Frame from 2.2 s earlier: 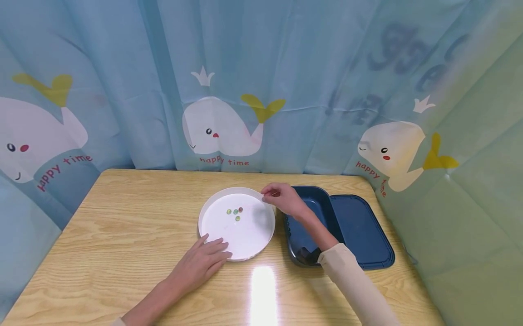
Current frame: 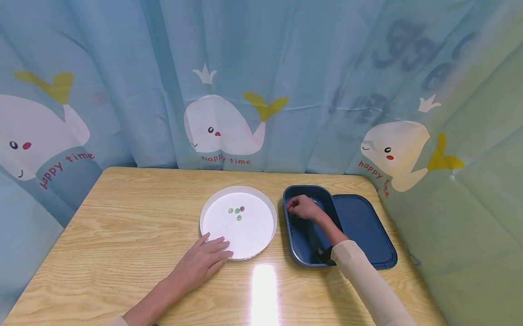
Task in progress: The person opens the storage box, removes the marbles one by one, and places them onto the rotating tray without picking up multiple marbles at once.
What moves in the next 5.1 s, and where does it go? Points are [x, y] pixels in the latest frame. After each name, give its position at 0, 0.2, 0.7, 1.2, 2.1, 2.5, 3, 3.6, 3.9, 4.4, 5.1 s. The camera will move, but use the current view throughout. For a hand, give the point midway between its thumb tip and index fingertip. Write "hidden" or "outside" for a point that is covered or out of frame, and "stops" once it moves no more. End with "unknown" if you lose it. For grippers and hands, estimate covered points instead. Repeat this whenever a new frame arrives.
blue glass marble: hidden hidden hidden [291, 201] [268, 197] [255, 202] [247, 210] [245, 214] stops
right hand: [288, 212] [288, 212] [289, 212] [291, 202] [267, 196] [254, 203] [246, 210] stops

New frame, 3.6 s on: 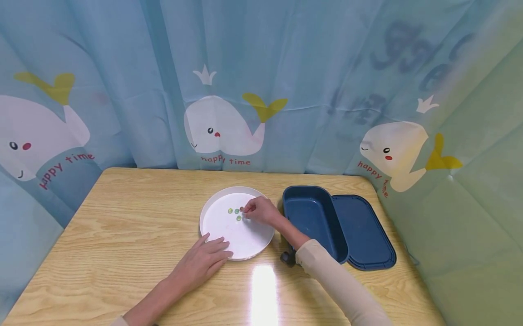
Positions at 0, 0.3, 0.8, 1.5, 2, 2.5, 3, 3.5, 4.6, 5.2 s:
right hand: [244, 216] [244, 216] [244, 217] [245, 214] [253, 201] [274, 195] [288, 203] [291, 210] [288, 217] [291, 212]

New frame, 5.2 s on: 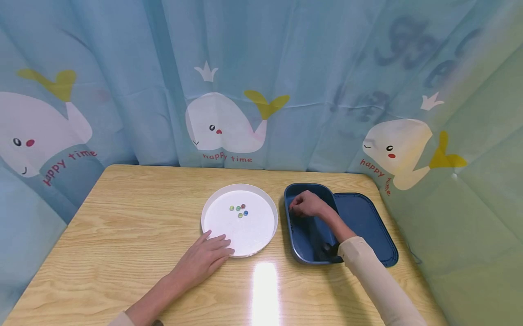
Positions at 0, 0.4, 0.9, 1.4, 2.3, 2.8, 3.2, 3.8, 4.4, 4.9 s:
purplish glass marble: hidden [292, 199] [276, 195] [260, 198] [248, 203] [246, 206] stops
right hand: [292, 210] [292, 200] [275, 195] [258, 198] [248, 206] [246, 207] [247, 207] [248, 208] [249, 203] [259, 194]

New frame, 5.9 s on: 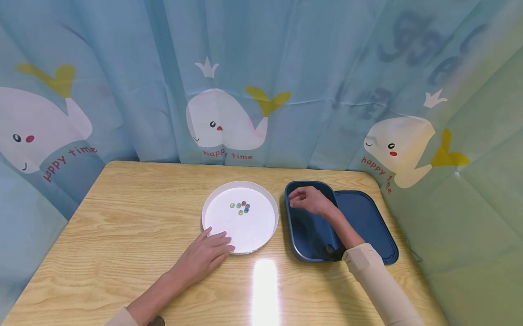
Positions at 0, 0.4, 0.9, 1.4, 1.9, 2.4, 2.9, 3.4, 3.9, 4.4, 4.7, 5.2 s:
gray-brown glass marble: hidden hidden hidden hidden hidden hidden [294, 205] [286, 197] [267, 195] [251, 198] [242, 199] [236, 199]
right hand: [290, 201] [291, 206] [292, 214] [291, 216] [292, 217] [293, 217] [295, 207] [285, 196] [266, 196] [250, 198] [242, 198] [236, 200]

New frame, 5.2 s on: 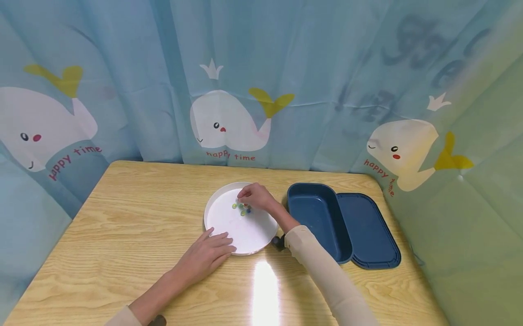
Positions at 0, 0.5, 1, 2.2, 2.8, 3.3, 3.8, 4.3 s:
right hand: [239, 201] [237, 202] [237, 203] [241, 194] [257, 187] [283, 194] [295, 205] [295, 213]

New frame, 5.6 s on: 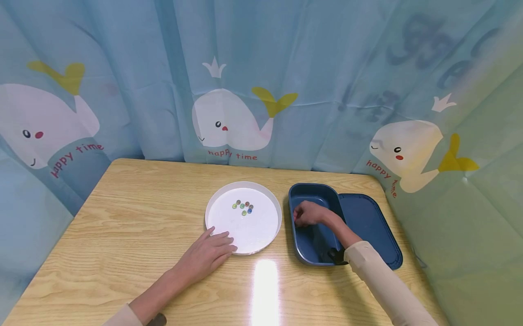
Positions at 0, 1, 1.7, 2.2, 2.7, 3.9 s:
small glass marble: hidden hidden [297, 205] [283, 202] [264, 202] [243, 200]
right hand: [297, 225] [298, 221] [298, 205] [282, 202] [263, 204] [243, 200]

